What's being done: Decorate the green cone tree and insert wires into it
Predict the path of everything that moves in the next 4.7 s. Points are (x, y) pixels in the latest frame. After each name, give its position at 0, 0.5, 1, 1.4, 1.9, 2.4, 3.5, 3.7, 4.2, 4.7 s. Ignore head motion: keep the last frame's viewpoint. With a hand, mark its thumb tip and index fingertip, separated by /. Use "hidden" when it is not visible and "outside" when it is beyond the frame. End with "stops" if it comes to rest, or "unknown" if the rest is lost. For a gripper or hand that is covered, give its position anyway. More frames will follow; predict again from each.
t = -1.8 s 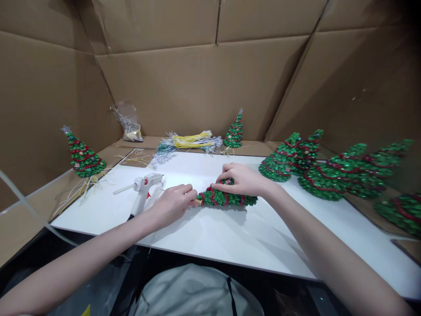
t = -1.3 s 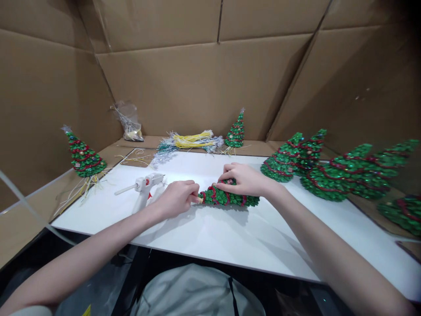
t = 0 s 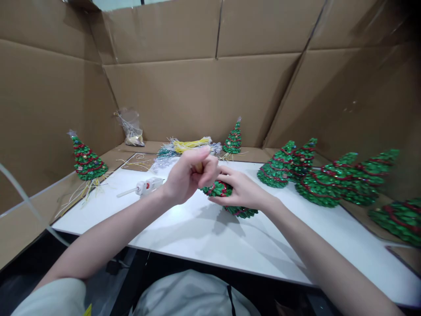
wooden-handled awl: (204, 169) (216, 170) hidden hidden hidden hidden hidden hidden (232, 159) hidden
left hand: (208, 141)/(199, 184) (231, 151)/(214, 186) (236, 140)/(225, 173) (239, 138)/(229, 169) (237, 120)/(229, 166) (240, 130)/(231, 171) (244, 138)/(231, 172) (247, 141)/(232, 174) (250, 116)/(231, 168) (252, 129)/(236, 173)
right hand: (212, 200)/(212, 189) (215, 198)/(214, 188) (217, 192)/(214, 182) (217, 190)/(214, 182) (219, 191)/(217, 181) (219, 190)/(220, 183) (219, 190)/(219, 182) (219, 191)/(225, 187) (218, 191)/(221, 186) (219, 191)/(224, 188)

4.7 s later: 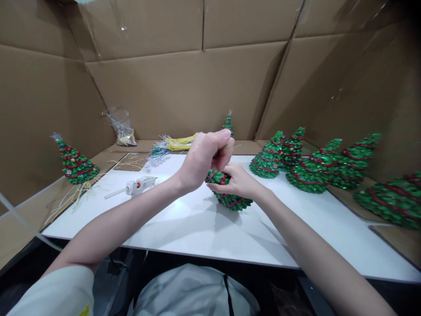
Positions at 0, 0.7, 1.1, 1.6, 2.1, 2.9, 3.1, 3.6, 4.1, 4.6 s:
left hand: (227, 120)/(217, 167) (224, 121)/(212, 166) (229, 114)/(214, 159) (231, 124)/(215, 164) (231, 131)/(218, 165) (230, 128)/(218, 164) (228, 123)/(217, 162) (226, 117)/(214, 150) (223, 121)/(210, 154) (221, 128)/(210, 158)

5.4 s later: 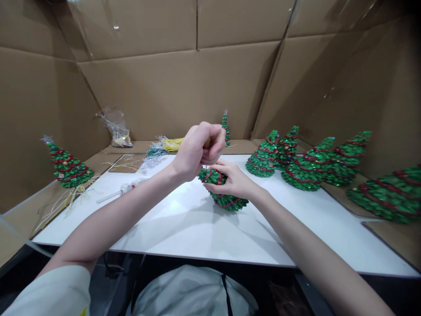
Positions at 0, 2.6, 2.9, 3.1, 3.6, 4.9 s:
green cone tree with red garland: (224, 191) hidden (271, 158) (270, 158) (264, 159) (247, 162)
wooden-handled awl: (208, 149) (182, 176) stops
thin green and white wires: hidden (251, 184) (254, 180) (250, 175) (244, 176) (226, 197)
left hand: (222, 119)/(209, 152) (254, 197)/(265, 185) (243, 179)/(257, 179) (237, 175)/(245, 170) (227, 176)/(237, 175) (224, 181)/(222, 182)

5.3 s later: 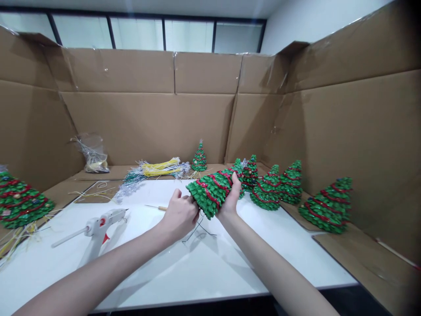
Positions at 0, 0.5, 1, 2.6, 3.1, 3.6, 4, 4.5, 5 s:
green cone tree with red garland: (212, 190) (216, 190) (216, 191) hidden hidden hidden (213, 189) (202, 213) (199, 227)
thin green and white wires: (198, 224) (193, 213) (199, 211) (202, 205) (204, 210) (207, 216) (215, 233) (215, 248) (211, 255)
left hand: (196, 209)/(193, 214) (193, 204)/(195, 203) (203, 210)/(196, 207) (196, 201)/(197, 202) (201, 212)/(205, 213) (206, 215)/(207, 217) (220, 243)/(211, 247) (214, 263)/(215, 267) (210, 266)/(207, 273)

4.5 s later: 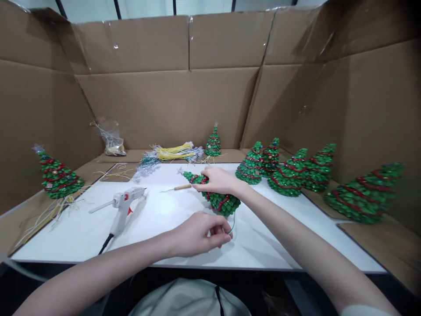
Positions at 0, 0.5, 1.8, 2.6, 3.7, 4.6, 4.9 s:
green cone tree with red garland: (217, 194) (214, 207) (216, 212) (228, 217) (227, 214) (231, 222) (231, 221)
thin green and white wires: (232, 226) (228, 231) (255, 207) (251, 196) (250, 200) (253, 197) (252, 195)
left hand: (231, 238)/(232, 241) (228, 240)/(224, 246) (241, 190)/(243, 193) (255, 200)/(246, 196) (251, 205)/(243, 200) (252, 211)/(242, 207) (253, 212)/(244, 207)
right hand: (194, 187)/(206, 185) (188, 208)/(200, 196) (254, 202)/(248, 211) (249, 182)/(248, 194) (254, 192)/(257, 204) (243, 213)/(254, 222) (246, 215)/(253, 223)

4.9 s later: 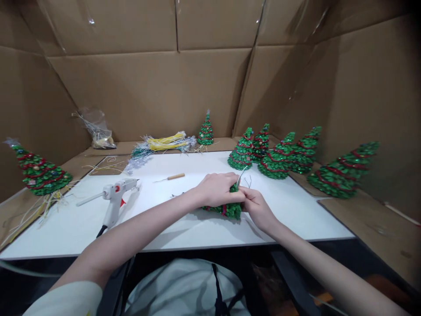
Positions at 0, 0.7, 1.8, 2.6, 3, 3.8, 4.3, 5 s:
green cone tree with red garland: (223, 205) (218, 197) stops
thin green and white wires: (243, 179) (236, 175) (235, 170) stops
left hand: (244, 195)/(235, 191) (240, 180)/(233, 181) (183, 215)/(190, 202) (185, 213)/(191, 205) (185, 213)/(191, 207) (190, 215)/(191, 209) (191, 214)/(189, 209) (179, 205)/(182, 207)
right hand: (237, 198)/(244, 204) (229, 183)/(235, 192) (231, 178)/(236, 190) (230, 179)/(237, 191) (230, 179)/(237, 191) (227, 175)/(233, 186) (230, 176)/(235, 188) (230, 176)/(235, 188)

